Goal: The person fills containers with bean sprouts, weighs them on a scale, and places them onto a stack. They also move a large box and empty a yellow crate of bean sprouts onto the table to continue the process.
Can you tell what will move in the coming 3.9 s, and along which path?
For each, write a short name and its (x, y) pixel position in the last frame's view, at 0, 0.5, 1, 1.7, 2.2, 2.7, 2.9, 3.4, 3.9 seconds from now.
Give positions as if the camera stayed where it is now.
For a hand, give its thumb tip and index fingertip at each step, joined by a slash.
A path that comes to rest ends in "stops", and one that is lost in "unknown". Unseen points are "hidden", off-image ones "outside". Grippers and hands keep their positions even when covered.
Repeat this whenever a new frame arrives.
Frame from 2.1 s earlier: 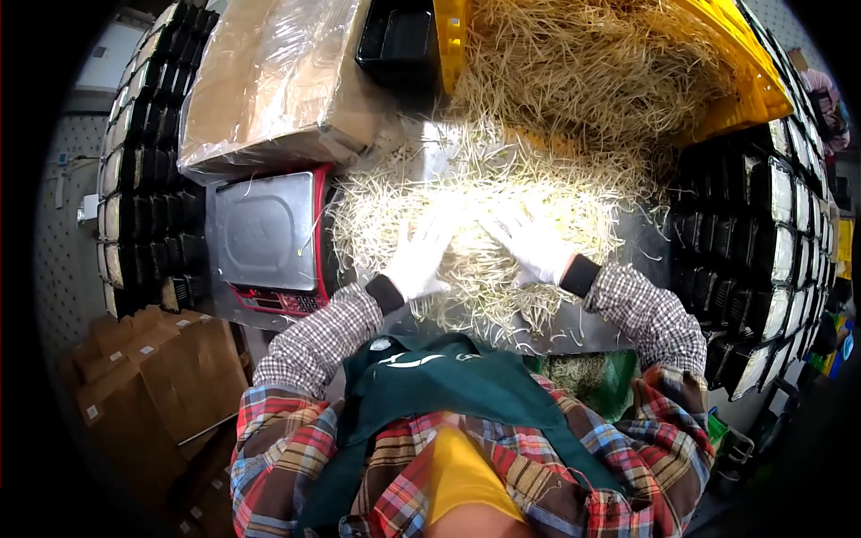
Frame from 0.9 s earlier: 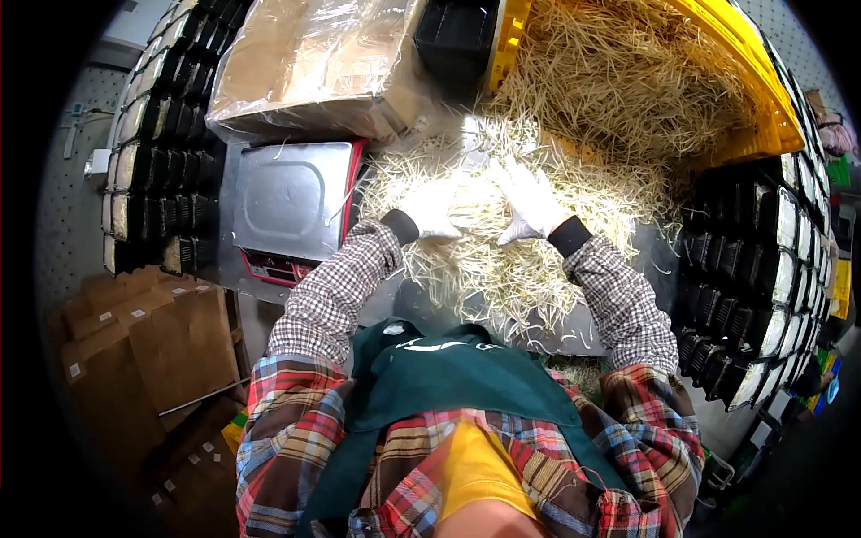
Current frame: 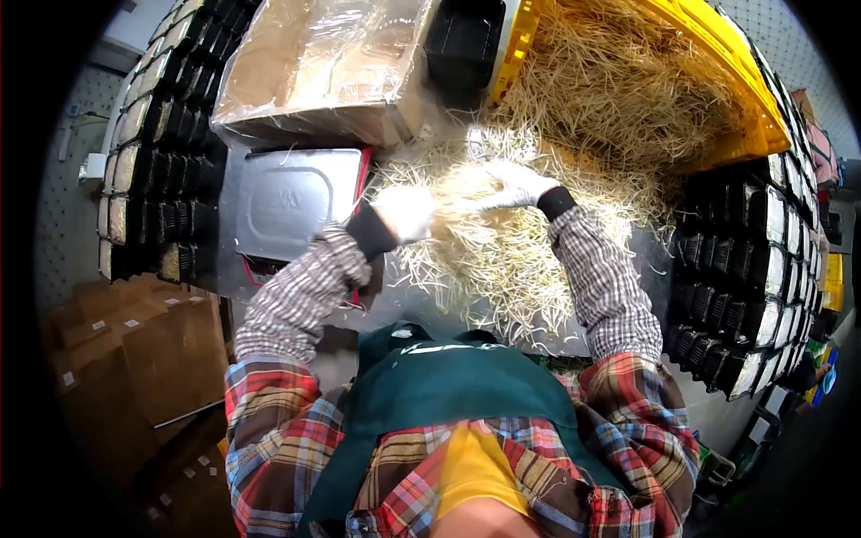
black plastic tray: (465, 30) (471, 31) (446, 62) (396, 137) (298, 205) (263, 221) (241, 231) (261, 227) (253, 224)
bunch of bean sprouts: (464, 191) (467, 177) (477, 175) (496, 170) (306, 192) (261, 210) (238, 229) (260, 221) (254, 223)
left hand: (428, 229)/(425, 208) outside unknown
right hand: (478, 213)/(473, 171) (472, 200)/(472, 143) unknown

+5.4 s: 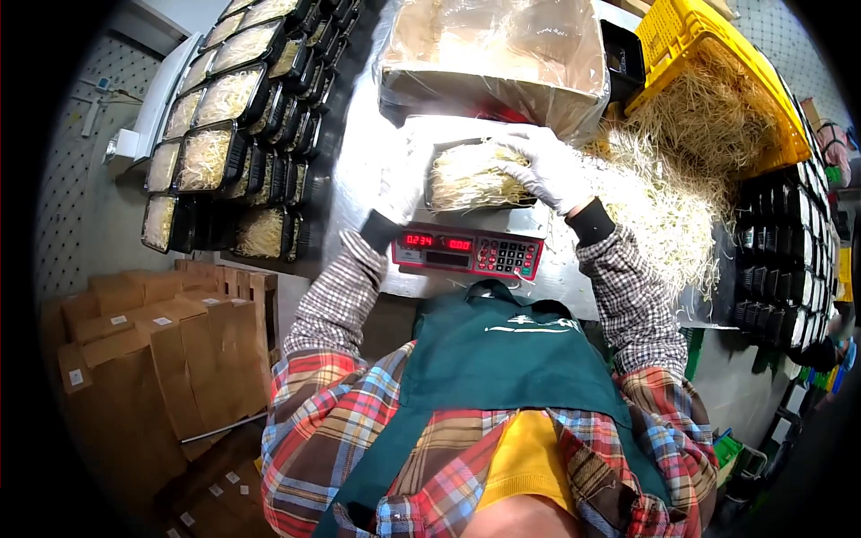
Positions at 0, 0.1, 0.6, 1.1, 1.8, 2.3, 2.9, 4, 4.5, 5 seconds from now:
black plastic tray: (482, 178) (482, 178) (477, 174) (481, 178) (479, 172) (491, 178) (506, 178) (481, 175) (475, 178) (475, 179)
bunch of bean sprouts: (478, 176) (478, 176) (477, 178) (480, 177) (480, 176) (500, 181) (508, 180) (496, 178) (475, 178) (487, 179)
left hand: (433, 156)/(429, 131) (474, 179)/(452, 137) (483, 202)/(489, 153) (434, 204)/(442, 142) (487, 201)/(490, 154) (482, 209)/(489, 158) (482, 204)/(473, 144) (481, 187)/(485, 152) (410, 171)/(412, 149) (468, 177)/(468, 147)
right hand: (502, 161)/(501, 136) (500, 155)/(499, 123) (494, 181)/(491, 154) (523, 188)/(509, 140) (510, 174)/(503, 156) (536, 202)/(550, 174) (568, 180)/(568, 174) (588, 155)/(587, 145) (526, 191)/(524, 166) (586, 183)/(585, 173)

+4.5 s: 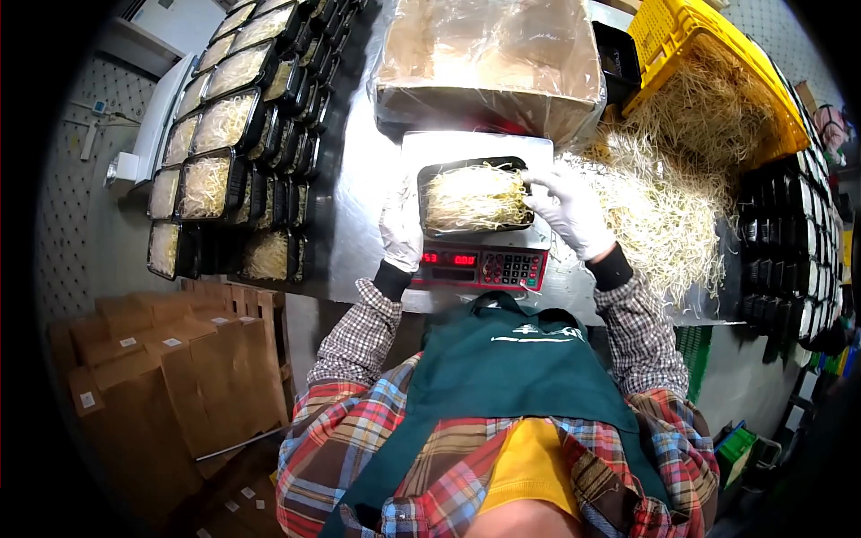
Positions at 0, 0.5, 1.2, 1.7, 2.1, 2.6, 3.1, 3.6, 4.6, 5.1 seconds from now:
black plastic tray: (475, 196) (475, 196) (483, 185) (506, 173) (506, 173) (484, 196) (476, 200) (438, 228) (267, 257) (267, 257)
bunch of bean sprouts: (475, 196) (487, 196) (486, 183) (509, 162) (509, 162) (484, 196) (476, 200) (439, 227) hidden hidden
left hand: (410, 191)/(411, 168) (468, 194)/(466, 164) (469, 166)/(464, 134) (529, 39)/(520, 21) (490, 2)/outside (445, 168)/(452, 158) (429, 174)/(439, 164) (395, 261)/(387, 256) (249, 242)/(217, 243) (643, 222)/(659, 174)
right hand: (527, 206)/(523, 181) (586, 196)/(584, 186) (520, 163)/(516, 143) (635, 214)/(641, 198) (647, 163)/(653, 146) (535, 166)/(533, 155) (512, 167)/(510, 165) (484, 244)/(488, 231) (564, 249)/(570, 234) (702, 262)/(735, 240)

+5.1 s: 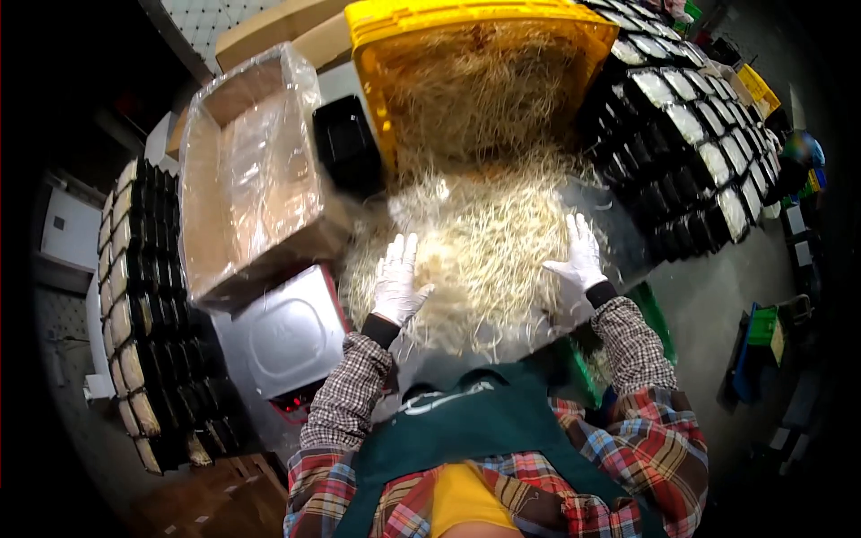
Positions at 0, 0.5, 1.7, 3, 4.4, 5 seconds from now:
bunch of bean sprouts: hidden (453, 84) (442, 163) (434, 207) (440, 213) (475, 215)
left hand: (428, 285)/(409, 234) (406, 85)/(398, 58) (403, 201)/(395, 144) (429, 242)/(400, 188) (429, 232)/(408, 212) (448, 245)/(437, 232)
right hand: (545, 263)/(571, 213) (489, 71)/(478, 42) (480, 148)/(445, 109) (471, 219)/(432, 171) (477, 199)/(441, 180) (512, 183)/(496, 172)

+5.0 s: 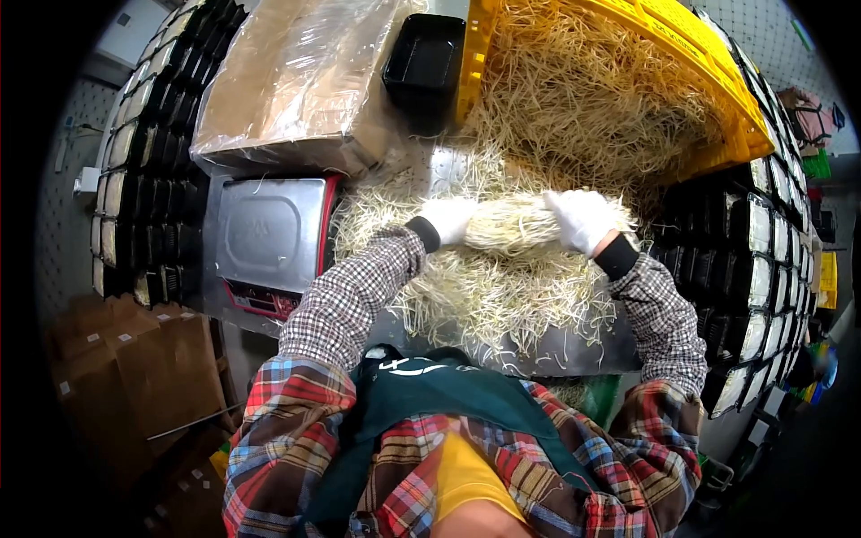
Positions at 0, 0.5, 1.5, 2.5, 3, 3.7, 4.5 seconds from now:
black plastic tray: (426, 55) (426, 55) (426, 55) (436, 58) (404, 23) (446, 191) (272, 227)
bunch of bean sprouts: (511, 223) (474, 198) (493, 152) (482, 184) (514, 177) (502, 180) (259, 225)
left hand: (467, 233)/(465, 212) (477, 193)/(470, 134) (443, 219)/(458, 187) (419, 16)/(430, 0) outside (402, 200)/(405, 153) (247, 255)/(230, 210)
right hand: (568, 219)/(561, 198) (494, 208)/(488, 170) (527, 179)/(526, 142) (460, 205)/(476, 155) (514, 171)/(512, 164) (423, 205)/(422, 191) (243, 248)/(211, 219)

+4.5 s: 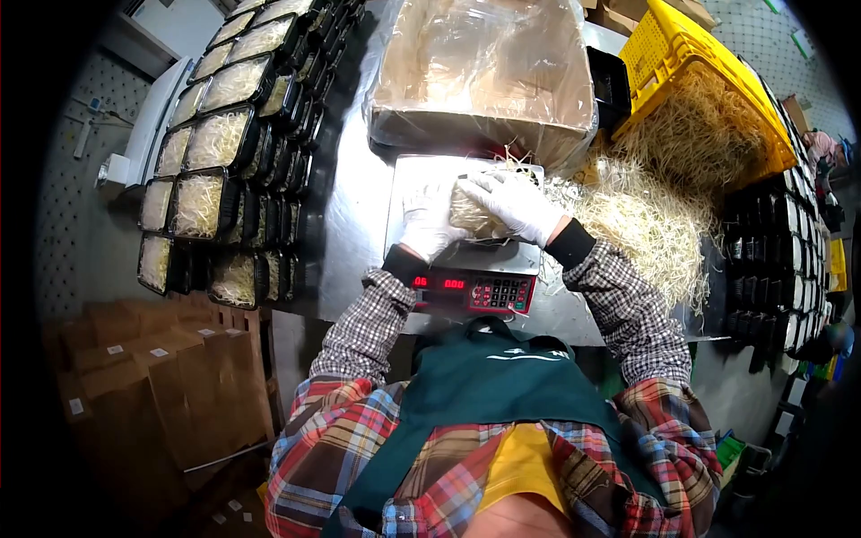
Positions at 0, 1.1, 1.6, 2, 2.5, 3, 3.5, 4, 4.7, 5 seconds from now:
black plastic tray: (495, 204) (509, 211) (516, 212) (517, 213) (506, 214) (517, 212) stops
stack of empty black trays: (608, 91) (608, 91) (608, 91) (608, 91) (608, 101) (616, 139) stops
bunch of bean sprouts: (487, 199) (519, 210) (522, 212) (522, 213) (505, 213) (528, 212) (532, 214) (525, 214) (517, 214) (527, 212)
small handful of bean sprouts: hidden hidden (591, 201) (630, 81) (605, 95) (615, 130) stops
left hand: (464, 232)/(452, 178) (502, 211)/(498, 191) (503, 210)/(494, 179) (488, 213)/(500, 181) (357, 252)/(324, 216) (516, 252)/(519, 179) (529, 236)/(529, 181) (517, 231)/(526, 184) (489, 230)/(491, 166) (516, 223)/(516, 185)
right hand: (487, 218)/(459, 177) (544, 198)/(546, 195) (612, 211)/(602, 195) (629, 81)/(634, 73) (611, 129)/(605, 122) (569, 240)/(578, 179) (623, 214)/(626, 187) (546, 230)/(536, 182) (545, 238)/(540, 177) (545, 206)/(541, 182)

